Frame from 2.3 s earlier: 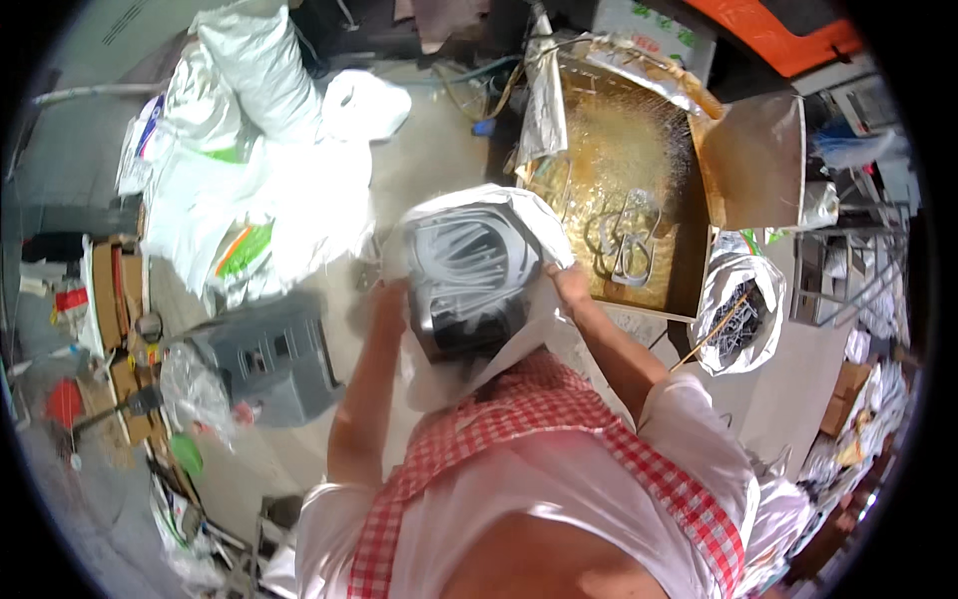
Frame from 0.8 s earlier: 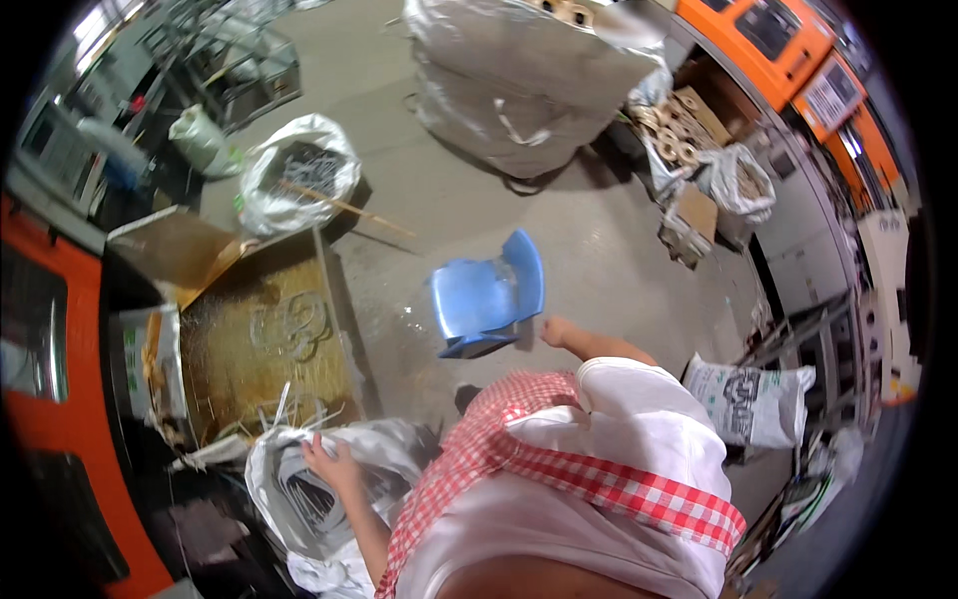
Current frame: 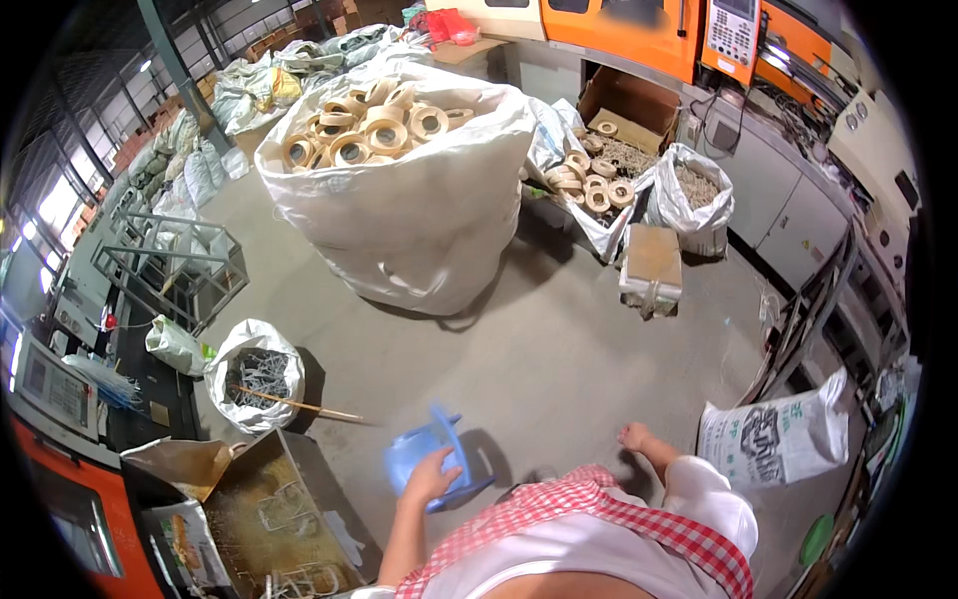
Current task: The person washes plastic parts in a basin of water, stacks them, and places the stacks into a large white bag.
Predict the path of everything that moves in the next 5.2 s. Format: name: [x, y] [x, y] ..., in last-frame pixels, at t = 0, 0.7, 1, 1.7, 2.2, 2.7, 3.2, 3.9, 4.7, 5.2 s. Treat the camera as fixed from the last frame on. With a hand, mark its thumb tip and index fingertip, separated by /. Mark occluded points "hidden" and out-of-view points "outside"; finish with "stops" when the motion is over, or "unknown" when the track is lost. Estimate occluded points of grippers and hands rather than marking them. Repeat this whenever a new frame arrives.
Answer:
beige plastic ring with black centre: [428, 123] [428, 123] [428, 123] [428, 123] [428, 123] [432, 128] [438, 100] [442, 99] hidden hidden
left hand: [457, 468]/[446, 449] [465, 196]/[453, 183] [439, 134]/[421, 132] [448, 151]/[434, 142] [433, 129]/[413, 129] [417, 119]/[392, 134] [472, 93]/[462, 97] [449, 107]/[423, 99] [429, 131]/[410, 125] [366, 177]/[350, 173]
right hand: [614, 439]/[619, 438] [637, 331]/[636, 334] [650, 287]/[652, 291] [568, 124]/[569, 126] [506, 79]/[505, 76] [473, 91]/[478, 79] [478, 76]/[482, 80] [478, 60]/[484, 62] [464, 104]/[446, 94] [473, 114]/[467, 114]

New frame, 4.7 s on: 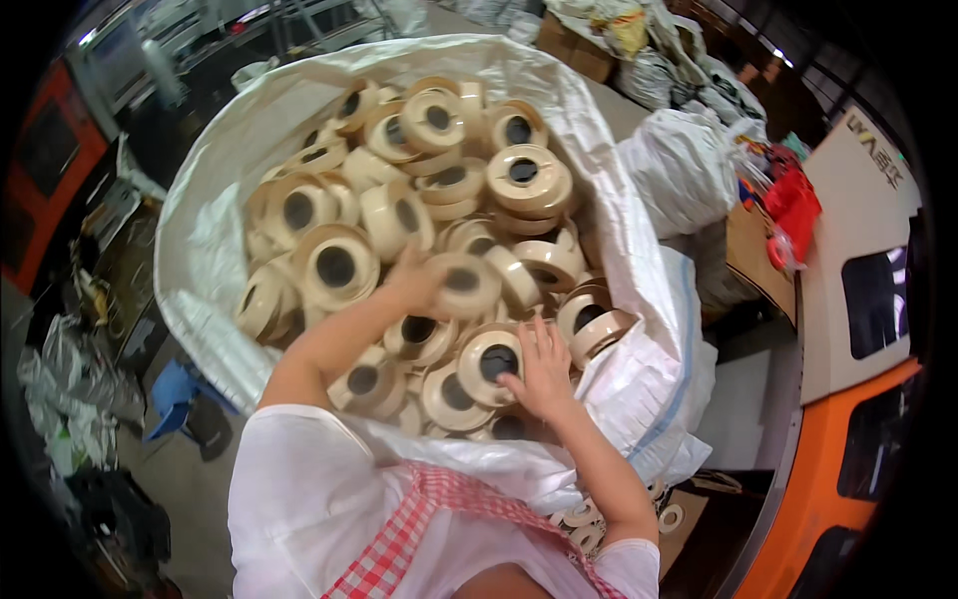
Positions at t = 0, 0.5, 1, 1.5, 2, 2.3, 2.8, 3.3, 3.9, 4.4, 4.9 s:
beige plastic ring with black centre: [495, 364] [509, 360] [500, 375] [514, 470] hidden hidden hidden hidden hidden hidden hidden
left hand: [443, 315]/[452, 268] [274, 265]/[276, 234] [305, 472]/[300, 459] [362, 485]/[390, 458] [364, 547]/[370, 536] [392, 554]/[403, 543] [286, 488]/[288, 475] [295, 515]/[299, 505] [316, 573]/[311, 569] [393, 587]/[394, 585] [434, 594]/[440, 597]
right hand: [505, 380]/[521, 329] [531, 383]/[539, 364] [551, 397]/[558, 387] [454, 576]/[463, 572] outside outside outside [339, 588]/[346, 589] outside outside outside

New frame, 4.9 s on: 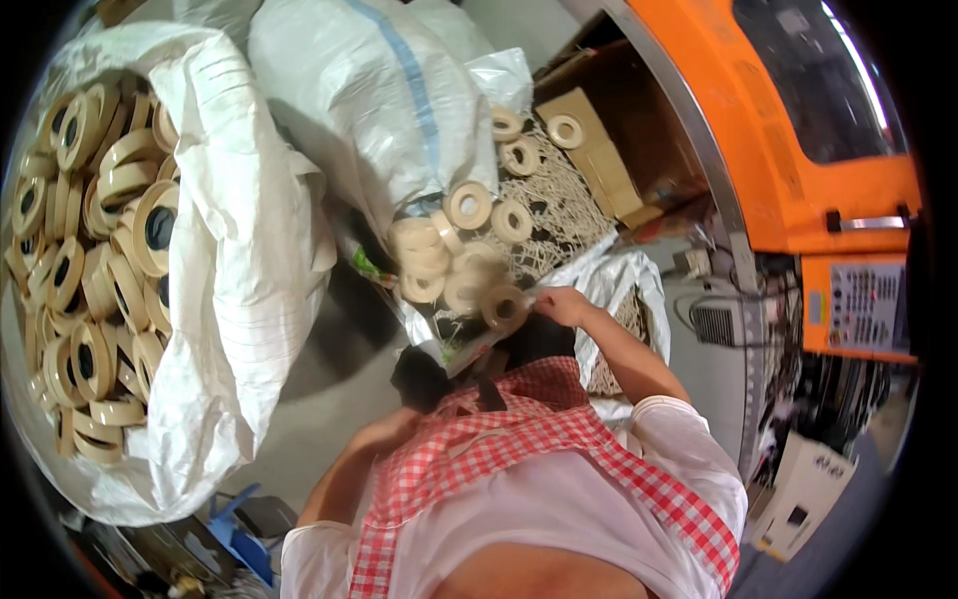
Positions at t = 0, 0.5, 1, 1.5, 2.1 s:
white woven sack with blue stripe: [374, 112] [395, 135] [390, 120] [378, 122] [410, 152]
left hand: [419, 431]/[432, 424] [432, 219]/[423, 208] [398, 157]/[388, 149] [344, 150]/[331, 144] [431, 199]/[425, 182]
right hand: [536, 305]/[539, 302] [437, 176]/[436, 179] [444, 136]/[440, 125] [444, 105]/[449, 96] [450, 187]/[454, 181]

